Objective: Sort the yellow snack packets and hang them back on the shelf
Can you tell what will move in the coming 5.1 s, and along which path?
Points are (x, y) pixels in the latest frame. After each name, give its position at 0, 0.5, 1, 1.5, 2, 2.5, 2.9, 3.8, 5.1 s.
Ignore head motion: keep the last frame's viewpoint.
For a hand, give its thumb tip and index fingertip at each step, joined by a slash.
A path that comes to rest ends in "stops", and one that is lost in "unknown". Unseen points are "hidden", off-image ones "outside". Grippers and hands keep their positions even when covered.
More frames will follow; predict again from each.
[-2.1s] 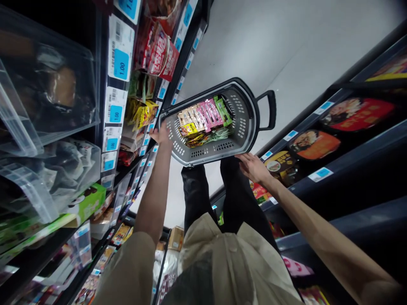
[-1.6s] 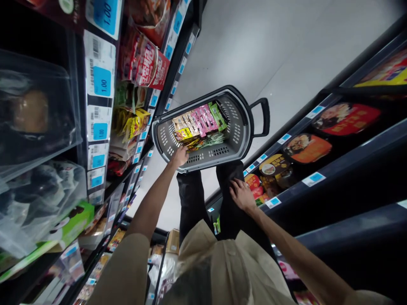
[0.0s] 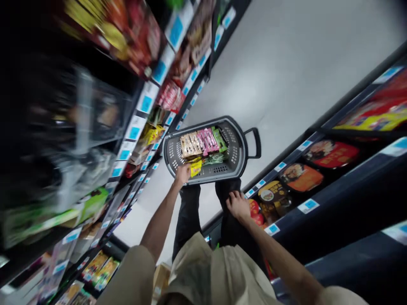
yellow snack packet: (195, 169) (226, 288) outside outside outside outside outside outside outside
yellow snack packet: (197, 166) (249, 277) outside outside outside outside outside outside hidden
left hand: (190, 171)/(193, 168) (233, 293)/(228, 281) outside outside outside outside outside outside outside
right hand: (228, 198)/(227, 195) (246, 300)/(236, 262) outside outside outside outside outside outside unknown

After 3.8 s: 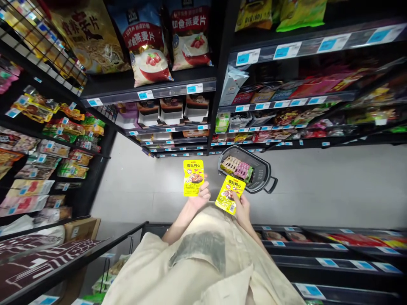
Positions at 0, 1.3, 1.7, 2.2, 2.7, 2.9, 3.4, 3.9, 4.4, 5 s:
yellow snack packet: (193, 178) (196, 178) (198, 179) (198, 180) (216, 184) (221, 185) (224, 185) (238, 175) hidden hidden
yellow snack packet: (230, 195) (238, 185) (267, 206) (266, 209) (262, 205) (258, 205) (242, 203) (240, 196) (279, 178) (317, 169)
left hand: (202, 178)/(205, 177) (203, 179)/(207, 179) (205, 179)/(208, 179) (206, 181)/(209, 180) (215, 180)/(212, 182) (217, 181)/(213, 180) (226, 185)/(223, 181) (238, 185)/(235, 180) (280, 182)/(278, 174) (309, 152)/(301, 157)
right hand: (233, 193)/(231, 192) (242, 187)/(238, 184) (259, 193)/(250, 184) (257, 194)/(250, 185) (253, 190)/(248, 184) (249, 190)/(245, 181) (246, 190)/(231, 190) (245, 181)/(242, 188) (283, 173)/(295, 172) (319, 172)/(311, 172)

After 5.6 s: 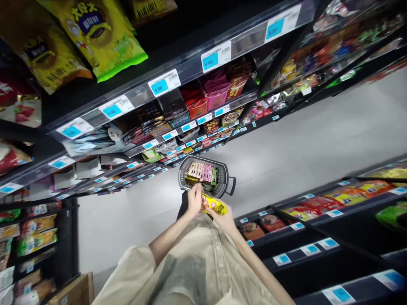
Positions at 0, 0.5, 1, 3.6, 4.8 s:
yellow snack packet: (212, 205) (227, 207) (213, 210) hidden hidden
left hand: (200, 185)/(202, 194) (185, 157)/(189, 158) (186, 150)/(192, 148) unknown
right hand: (206, 209)/(208, 202) (224, 208)/(228, 207) (210, 210)/(213, 210) (208, 205)/(207, 204) (209, 205)/(209, 205)

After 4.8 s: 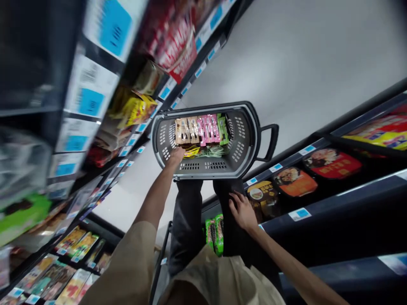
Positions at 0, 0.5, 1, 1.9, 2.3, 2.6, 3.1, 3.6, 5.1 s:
right hand: (231, 200)/(228, 194) (248, 278)/(233, 223) unknown

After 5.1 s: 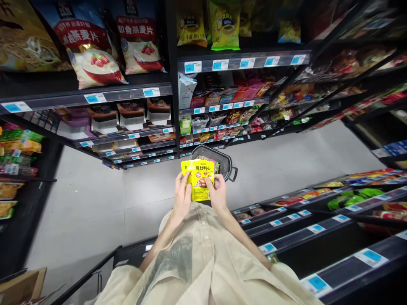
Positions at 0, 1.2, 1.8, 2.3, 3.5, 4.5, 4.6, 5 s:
yellow snack packet: (186, 174) (179, 184) (172, 184) (165, 183) (179, 188) (189, 189) (194, 184) hidden
yellow snack packet: (195, 178) (189, 181) (182, 182) (179, 183) (237, 179) hidden hidden hidden
yellow snack packet: (202, 180) (201, 182) (197, 183) (226, 172) (248, 188) (202, 190) (208, 187) (191, 184)
left hand: (193, 185)/(188, 172) (186, 183)/(190, 179) (182, 182)/(180, 180) (178, 181)/(174, 180) (169, 181)/(178, 181) (187, 188)/(182, 179) (178, 184)/(175, 176) (197, 182)/(187, 177)
right hand: (206, 178)/(211, 180) (196, 187)/(198, 181) (195, 186)/(197, 181) (224, 175)/(225, 172) (236, 183)/(238, 180) (196, 194)/(201, 184) (200, 190)/(205, 182) (190, 199)/(196, 178)

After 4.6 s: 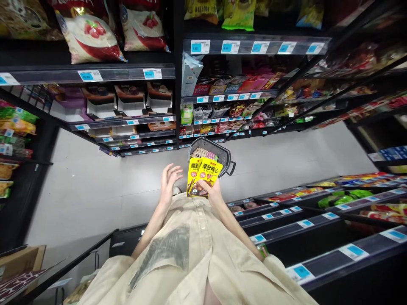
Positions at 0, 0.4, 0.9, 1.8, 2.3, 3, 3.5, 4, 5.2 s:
yellow snack packet: (206, 178) (189, 174) (189, 178) (223, 157) (249, 161) (261, 160) (254, 147) (245, 138) (231, 156)
left hand: (176, 173)/(173, 164) (196, 172)/(186, 167) (199, 175)/(180, 174) (228, 163)/(220, 155) (246, 170)/(247, 159) (259, 153)/(252, 151) (251, 143)/(246, 140) (242, 131)/(238, 132) (207, 129)/(210, 130)
right hand: (198, 180)/(203, 172) (187, 188)/(195, 168) (205, 162)/(192, 163) (236, 153)/(227, 156) (249, 162)/(247, 153) (265, 157)/(260, 159) (259, 143)/(253, 143) (242, 138)/(240, 141) (228, 155)/(229, 157)

